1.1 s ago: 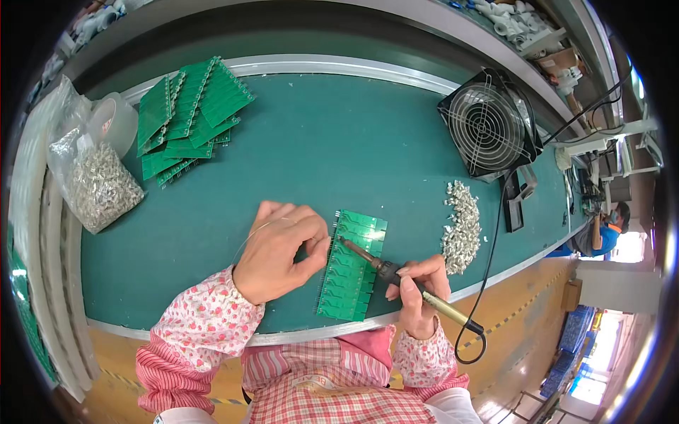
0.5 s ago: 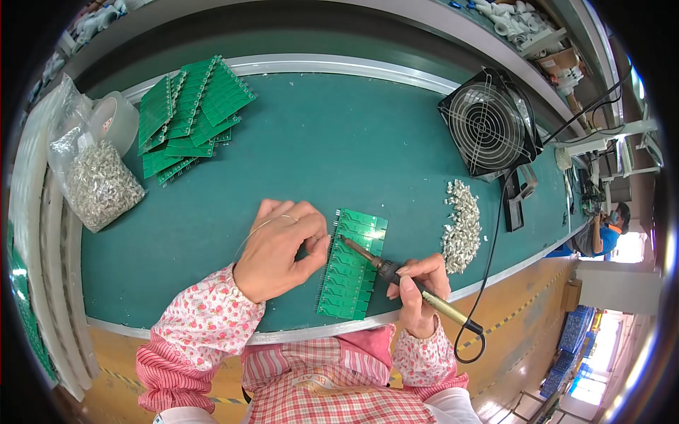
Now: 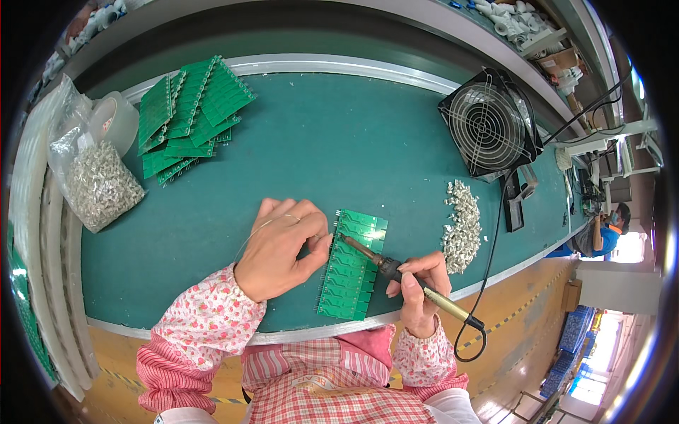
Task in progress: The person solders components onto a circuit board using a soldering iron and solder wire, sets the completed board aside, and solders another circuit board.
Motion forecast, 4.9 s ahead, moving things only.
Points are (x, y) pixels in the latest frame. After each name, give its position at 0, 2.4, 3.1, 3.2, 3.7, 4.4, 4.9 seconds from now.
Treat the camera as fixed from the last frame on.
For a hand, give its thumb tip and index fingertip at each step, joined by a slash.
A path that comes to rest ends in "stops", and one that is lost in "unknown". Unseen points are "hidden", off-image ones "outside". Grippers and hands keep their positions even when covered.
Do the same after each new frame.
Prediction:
soldering iron: (408, 279) (412, 280) (406, 284) (406, 283) (405, 283) (421, 288) (419, 270)
thin solder wire: (267, 219) (272, 225) (270, 224) (270, 224) (270, 223) (234, 302) (229, 265)
left hand: (320, 241)/(309, 244) (325, 246)/(320, 245) (325, 244)/(318, 243) (324, 244)/(319, 243) (321, 243)/(317, 242) (302, 300)/(285, 312) (310, 267)/(294, 283)
right hand: (403, 275)/(407, 267) (410, 274)/(411, 268) (398, 283)/(403, 275) (399, 280)/(403, 273) (398, 281)/(403, 273) (391, 294)/(398, 285) (412, 264)/(416, 261)

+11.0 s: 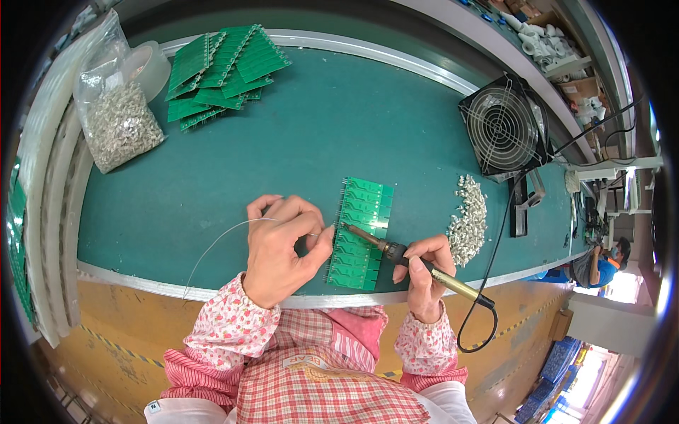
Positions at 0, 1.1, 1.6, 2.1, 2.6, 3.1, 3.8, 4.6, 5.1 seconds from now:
right hand: (410, 257)/(411, 251) (411, 253)/(409, 250) (419, 264)/(415, 261) (411, 266)/(409, 264) (410, 267)/(410, 266) (409, 269)/(410, 267) (412, 266)/(409, 261) stops

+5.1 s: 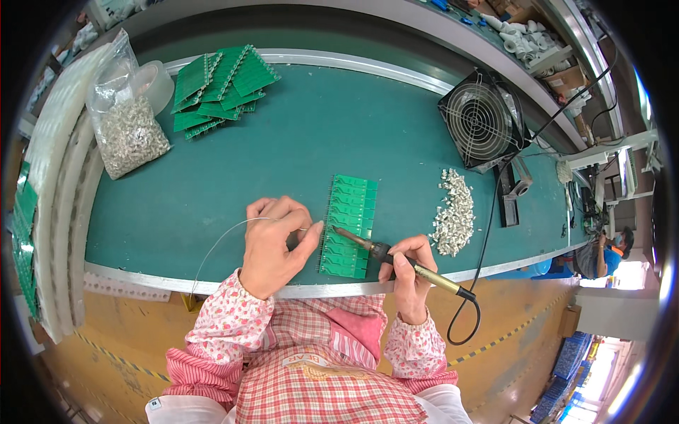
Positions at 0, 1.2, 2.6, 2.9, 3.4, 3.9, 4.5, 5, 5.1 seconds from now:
soldering iron: (401, 262) (399, 272) (399, 268) (399, 268) (403, 267) (399, 263) (400, 265) (365, 272) (371, 270)
thin solder wire: (243, 222) (243, 231) (245, 231) (245, 230) (244, 258) (249, 237) (250, 233) (268, 280) (268, 276)
left hand: (315, 229)/(302, 238) (314, 243)/(306, 246) (318, 243)/(310, 243) (317, 242)/(310, 243) (318, 270)/(304, 258) (314, 242)/(305, 239) (316, 239)/(311, 239) (328, 291)/(323, 288) (321, 289)/(313, 288)
right hand: (397, 254)/(394, 252) (393, 266)/(396, 264) (397, 260)/(395, 260) (396, 260)/(394, 260) (399, 258)/(398, 257) (390, 256)/(391, 252) (394, 256)/(393, 253) (349, 288)/(347, 277) (354, 291)/(350, 280)

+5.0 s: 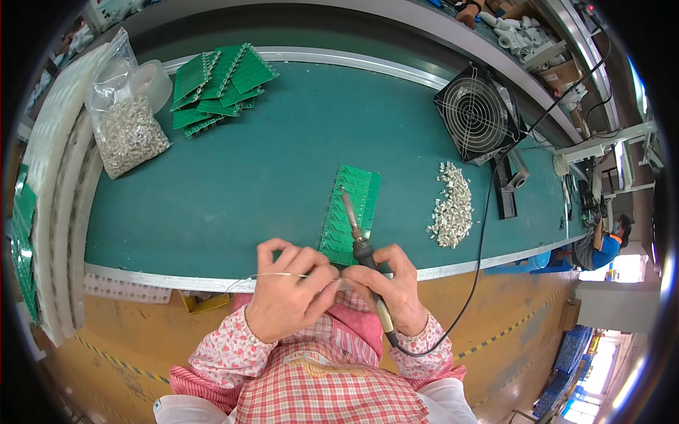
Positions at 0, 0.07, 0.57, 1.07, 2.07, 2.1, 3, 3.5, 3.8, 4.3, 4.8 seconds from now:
soldering iron: (367, 265) (373, 263) (406, 269) (399, 269) (400, 269) (400, 268) (399, 266) (400, 263) (401, 264) (400, 275) (399, 275)
thin solder wire: (271, 275) (270, 271) (233, 231) stops
left hand: (331, 285)/(325, 282) (324, 283)/(315, 281) (302, 245)/(285, 257) (302, 247)/(284, 259) (306, 244)/(289, 256) (306, 244)/(289, 256) (307, 242)/(291, 254) (307, 241)/(293, 253) (307, 239)/(293, 251) (303, 246)/(286, 260) (308, 248)/(292, 260)
right hand: (351, 282)/(349, 270) (356, 285)/(352, 273) (404, 262)/(403, 257) (392, 264)/(396, 259) (388, 264)/(394, 260) (389, 264)/(394, 259) (392, 261)/(393, 256) (392, 256)/(392, 254) (394, 256)/(393, 253) (400, 269)/(398, 266) (393, 269)/(392, 265)

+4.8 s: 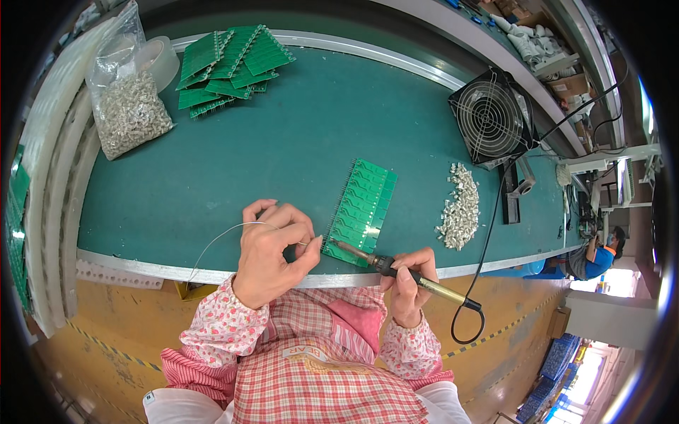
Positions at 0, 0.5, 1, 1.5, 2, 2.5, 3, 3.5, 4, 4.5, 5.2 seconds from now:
right hand: (400, 268)/(398, 263) (396, 268)/(397, 265) (396, 270)/(396, 267) (399, 267)/(397, 263) (398, 264)/(398, 262) (400, 265)/(399, 261) (403, 273)/(401, 269) (389, 279)/(392, 276) stops

